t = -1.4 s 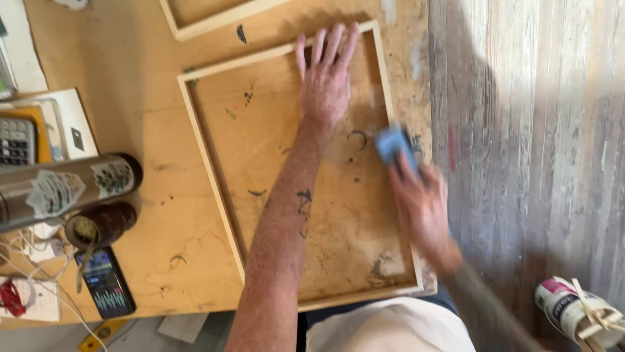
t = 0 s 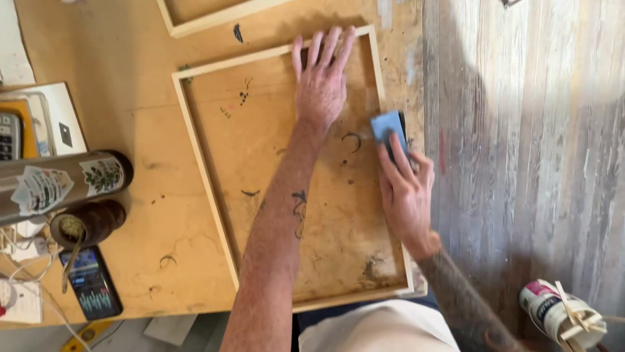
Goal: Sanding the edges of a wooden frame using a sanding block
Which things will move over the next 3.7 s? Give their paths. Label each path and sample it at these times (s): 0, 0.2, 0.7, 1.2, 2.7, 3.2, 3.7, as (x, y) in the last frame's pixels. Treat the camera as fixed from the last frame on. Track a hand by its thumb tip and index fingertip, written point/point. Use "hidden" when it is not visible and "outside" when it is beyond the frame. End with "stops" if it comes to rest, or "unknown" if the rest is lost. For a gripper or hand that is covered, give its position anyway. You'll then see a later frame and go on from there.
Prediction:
blue sanding block: (392, 142) (385, 78) (387, 102) (521, 276) (412, 200) (404, 180) (415, 230)
light wooden rectangular frame: (300, 177) (301, 177) (299, 179) (305, 178) hidden (271, 203) hidden
left hand: (337, 64)/(348, 29) (333, 68)/(348, 30) (338, 71)/(351, 39) (378, 160)/(403, 163) unknown
right hand: (384, 169)/(383, 145) (381, 114)/(375, 87) (394, 142)/(381, 116) (502, 302)/(515, 284) (412, 229)/(405, 211) (404, 211)/(398, 191) (417, 250)/(408, 233)

